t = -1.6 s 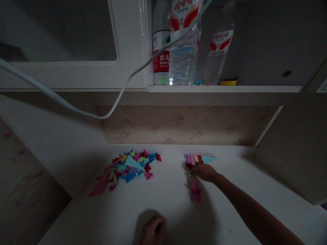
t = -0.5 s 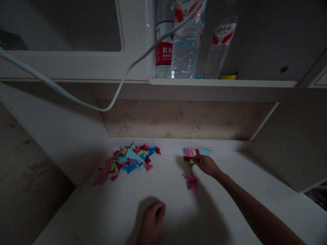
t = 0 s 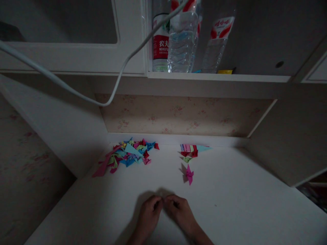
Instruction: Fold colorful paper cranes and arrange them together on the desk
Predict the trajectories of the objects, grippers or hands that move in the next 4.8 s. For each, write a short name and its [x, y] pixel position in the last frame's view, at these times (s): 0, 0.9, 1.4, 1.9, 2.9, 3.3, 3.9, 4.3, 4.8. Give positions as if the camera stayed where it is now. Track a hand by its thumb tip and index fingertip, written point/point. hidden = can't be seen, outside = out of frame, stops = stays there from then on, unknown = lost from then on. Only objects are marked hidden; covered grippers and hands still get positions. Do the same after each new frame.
pink folded paper piece: [147, 161] [147, 161] [148, 162] [153, 168] [168, 197] stops
left hand: [162, 201]/[165, 204] [160, 194]/[163, 196] [144, 163]/[148, 161] [150, 168]/[153, 169] [165, 196]/[166, 197] [164, 194]/[165, 193] [163, 195]/[165, 196] [164, 196]/[165, 198] [164, 196]/[167, 197]
right hand: [167, 200]/[164, 206] [166, 203]/[160, 202] [167, 201]/[162, 205] [168, 199]/[163, 202] [174, 193]/[171, 198] stops

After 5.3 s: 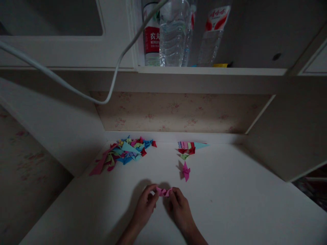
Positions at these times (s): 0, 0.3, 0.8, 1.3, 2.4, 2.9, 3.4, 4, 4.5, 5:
pink folded paper piece: [164, 193] [161, 180] [179, 157] [187, 155] hidden [186, 159] stops
left hand: [160, 191]/[161, 189] [158, 180]/[159, 180] [175, 157]/[177, 158] [184, 155]/[186, 156] unknown
right hand: [171, 191]/[168, 195] [171, 191]/[167, 194] [169, 191]/[166, 197] [167, 191]/[164, 197] stops

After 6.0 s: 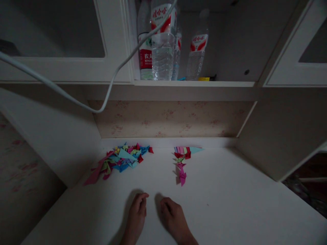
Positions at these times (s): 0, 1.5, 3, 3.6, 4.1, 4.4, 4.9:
right hand: [162, 203]/[159, 208] [161, 203]/[159, 210] [161, 205]/[158, 212] [156, 201]/[153, 207] [138, 164]/[140, 161] [139, 163]/[140, 161] [143, 163]/[142, 166]

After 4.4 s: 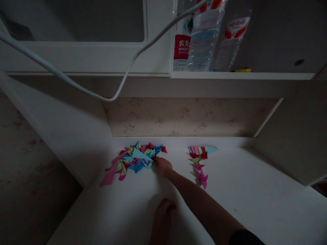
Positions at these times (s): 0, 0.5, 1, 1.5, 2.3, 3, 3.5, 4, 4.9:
red folded paper piece: [155, 160] [161, 165] [185, 206] [188, 210] [190, 207] stops
left hand: [171, 209]/[175, 210] [171, 204]/[175, 207] [174, 198]/[182, 207] [182, 203]/[180, 202] [186, 206]/[184, 206] [186, 207]/[184, 209] [186, 207]/[185, 211] [190, 212]/[188, 215] [188, 209]/[185, 210]
right hand: [155, 163]/[155, 161] [161, 164]/[160, 167] [193, 209]/[192, 212] [198, 210]/[192, 211] [198, 207]/[192, 211] stops

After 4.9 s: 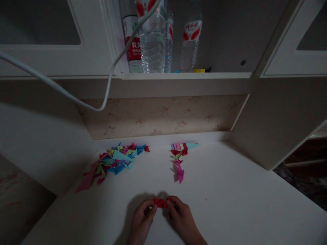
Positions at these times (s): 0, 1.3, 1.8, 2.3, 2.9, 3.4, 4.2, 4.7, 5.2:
red folded paper piece: [160, 203] [199, 155] [192, 154] stops
left hand: [157, 204]/[157, 205] [155, 198]/[156, 201] stops
right hand: [168, 201]/[164, 205] [204, 156]/[203, 156] [197, 155]/[196, 156] [196, 151]/[194, 152] [196, 153]/[194, 151] [198, 154]/[194, 149] [193, 153]/[190, 152] [198, 151]/[199, 146] [156, 209]/[153, 216]

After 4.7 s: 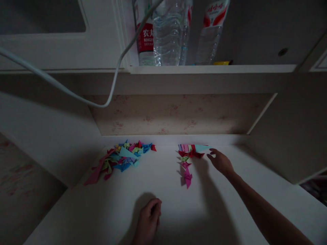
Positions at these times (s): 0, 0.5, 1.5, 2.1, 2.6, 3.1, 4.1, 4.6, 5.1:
right hand: [209, 155]/[210, 150] [161, 215]/[158, 221] [163, 221]/[158, 221] [162, 223]/[158, 230] [164, 223]/[158, 229] [163, 226]/[158, 231] [163, 227]/[158, 231] [164, 222]/[160, 227] [167, 220]/[162, 226]

